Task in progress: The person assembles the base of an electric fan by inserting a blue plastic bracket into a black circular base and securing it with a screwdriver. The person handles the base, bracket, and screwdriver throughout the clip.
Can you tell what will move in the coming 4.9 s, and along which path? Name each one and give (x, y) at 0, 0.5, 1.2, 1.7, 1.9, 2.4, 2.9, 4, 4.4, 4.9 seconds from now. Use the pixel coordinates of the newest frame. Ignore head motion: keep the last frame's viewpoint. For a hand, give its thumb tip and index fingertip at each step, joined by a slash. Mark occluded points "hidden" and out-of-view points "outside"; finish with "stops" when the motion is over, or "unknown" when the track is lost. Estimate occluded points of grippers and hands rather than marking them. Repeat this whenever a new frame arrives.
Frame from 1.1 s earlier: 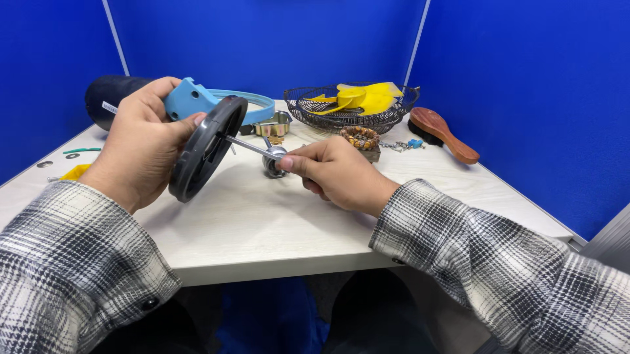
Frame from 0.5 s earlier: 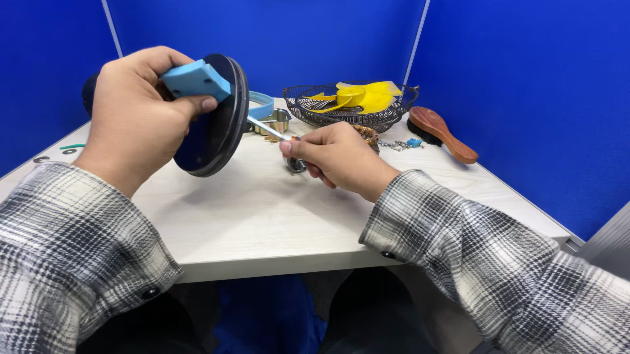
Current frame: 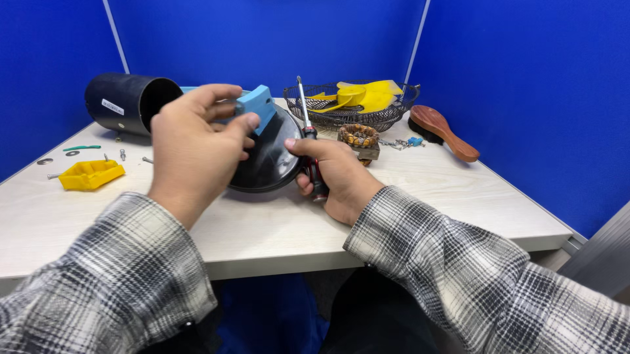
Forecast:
black round fan base with blue bracket: (258, 148) (230, 124) (243, 146) (231, 159) (234, 161) (243, 174) (232, 184) (242, 162) (249, 165) (250, 168)
screwdriver with red and black handle: (310, 138) (304, 131) (314, 133) (277, 139) (286, 145) (287, 146) (293, 143) (301, 133) (306, 126) (303, 130)
left hand: (252, 118)/(243, 97) (152, 74)/(184, 105) (181, 124)/(191, 138) (217, 153)/(185, 137) (225, 158)/(182, 140) (204, 153)/(179, 174) (245, 172)/(207, 161) (233, 144)/(247, 129) (242, 148)/(254, 131) (256, 167)/(259, 136)
right hand: (289, 139)/(295, 153) (286, 142)/(289, 146) (288, 142)/(296, 153) (263, 165)/(280, 181) (275, 165)/(284, 171) (285, 166)/(299, 168) (292, 157)/(297, 164) (288, 142)/(306, 165) (288, 149)/(292, 153) (284, 153)/(289, 160)

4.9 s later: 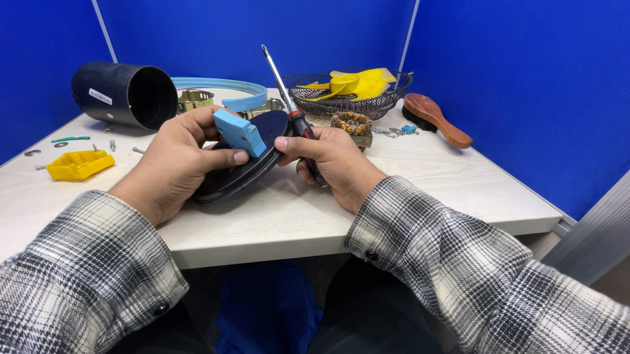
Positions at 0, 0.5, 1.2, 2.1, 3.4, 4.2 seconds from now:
black round fan base with blue bracket: (243, 157) (257, 139) (261, 121) (217, 128) (269, 141) (249, 143)
screwdriver with red and black handle: (296, 117) (308, 110) (286, 126) (299, 124) (303, 181) hidden
yellow plastic bracket cover: (81, 165) (81, 165) (81, 165) (81, 165) (81, 165) (109, 160)
left hand: (249, 156)/(251, 124) (238, 146)/(237, 126) (246, 155)/(230, 121) (190, 113)/(193, 100) (269, 154)/(257, 119) (138, 159)/(102, 152)
right hand: (277, 141)/(283, 149) (279, 141)/(289, 144) (267, 158)/(275, 148) (294, 150)/(290, 144) (276, 142)/(295, 178) (255, 158)/(284, 179)

